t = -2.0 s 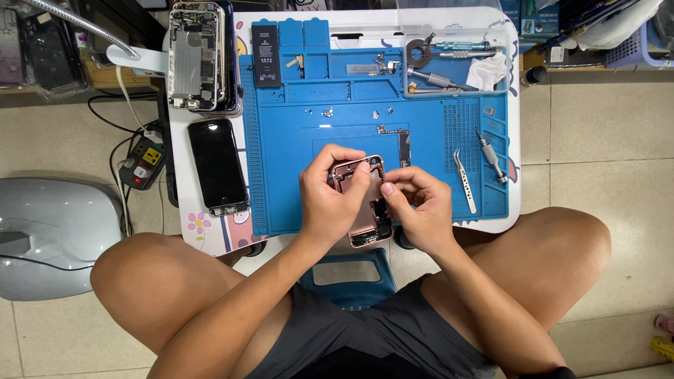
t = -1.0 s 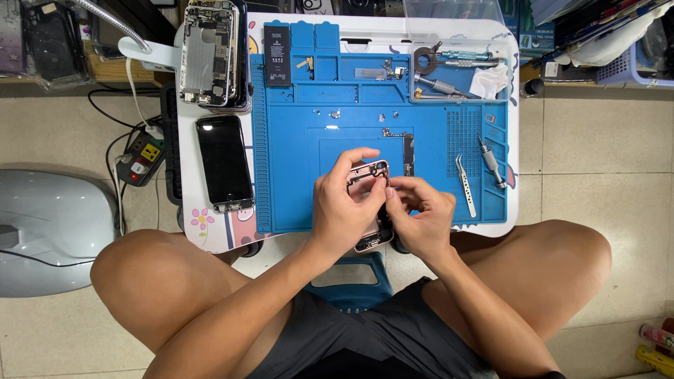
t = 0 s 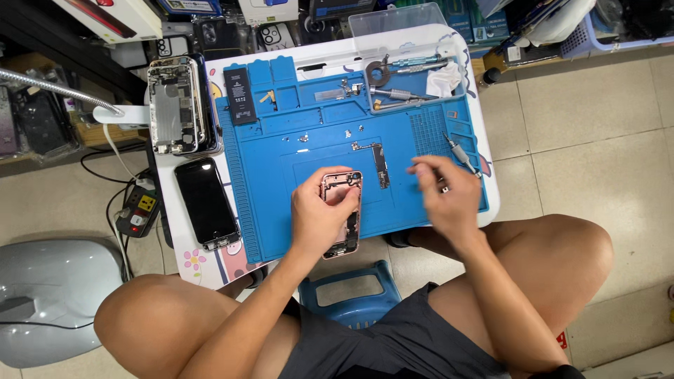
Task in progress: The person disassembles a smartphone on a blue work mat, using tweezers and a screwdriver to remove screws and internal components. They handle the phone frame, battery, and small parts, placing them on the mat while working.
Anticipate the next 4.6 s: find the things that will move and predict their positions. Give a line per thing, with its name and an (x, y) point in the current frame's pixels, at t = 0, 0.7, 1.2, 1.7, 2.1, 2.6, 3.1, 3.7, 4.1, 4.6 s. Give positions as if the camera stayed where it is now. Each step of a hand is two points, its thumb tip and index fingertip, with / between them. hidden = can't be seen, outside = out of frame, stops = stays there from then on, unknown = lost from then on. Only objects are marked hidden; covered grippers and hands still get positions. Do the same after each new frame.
rose gold phone frame: (341, 215) (344, 182) (338, 189) (348, 186) stops
curved metal tweezers: (442, 184) (442, 184) (448, 171) (443, 168) (387, 202) (379, 198) (382, 196) (372, 205) (371, 207) hidden
left hand: (360, 197)/(357, 176) (336, 191)/(348, 177) (325, 201)/(329, 190) (323, 195)/(334, 197) (328, 191)/(334, 192) stops
right hand: (419, 163)/(414, 161) (441, 180)/(454, 176) (446, 174)/(450, 169) (424, 168)/(427, 163) (366, 199)/(369, 197) (358, 193)/(358, 192) (394, 217)/(379, 186) (358, 198)/(354, 198) stops

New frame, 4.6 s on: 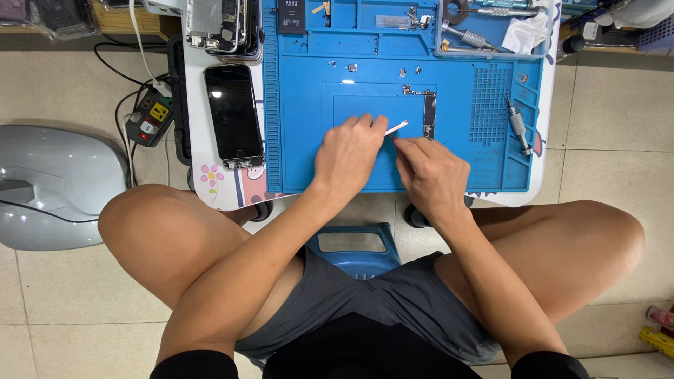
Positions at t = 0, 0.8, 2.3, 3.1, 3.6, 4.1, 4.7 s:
left hand: (364, 135)/(378, 130) (375, 140)/(366, 150) (371, 137)/(364, 152) (369, 138)/(364, 155) (370, 137)/(363, 153) (370, 137)/(363, 152) (374, 140)/(368, 146)

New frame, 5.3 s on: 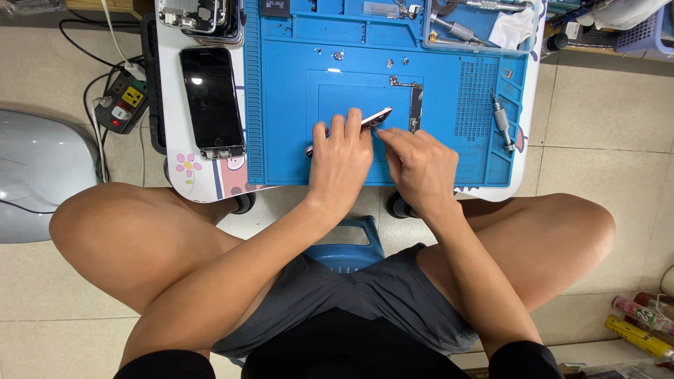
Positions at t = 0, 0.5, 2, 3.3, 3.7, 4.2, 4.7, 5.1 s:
rose gold phone frame: (364, 125) (364, 123) (353, 108) (363, 120) stops
curved metal tweezers: hidden (420, 136) (377, 146) (509, 109) (529, 95) (521, 72) (512, 68) (510, 65)
left hand: (364, 129)/(358, 141) (360, 133)/(355, 137) (348, 137)/(357, 133) (348, 126)/(351, 142) (354, 130)/(355, 140) (359, 137)/(360, 133) stops
right hand: (394, 140)/(382, 137) (414, 135)/(407, 127) (365, 143)/(364, 122) (532, 142)/(508, 85) (510, 96)/(495, 97) (503, 65)/(508, 64) (496, 66)/(500, 63) (495, 63)/(499, 60)

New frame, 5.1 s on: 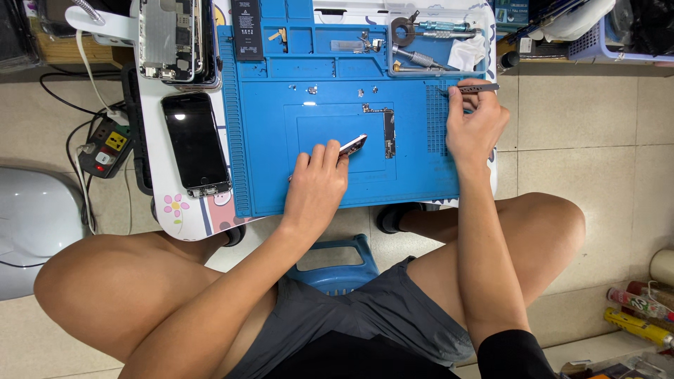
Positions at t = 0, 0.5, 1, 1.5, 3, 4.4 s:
curved metal tweezers: (470, 88) (469, 85) (467, 86) (457, 120) (386, 161) (386, 160)
right hand: (456, 87)/(459, 85) (456, 86)/(459, 82) (455, 88)/(458, 84) (435, 114)/(441, 113) (367, 158)/(369, 156) (368, 157)/(371, 156)

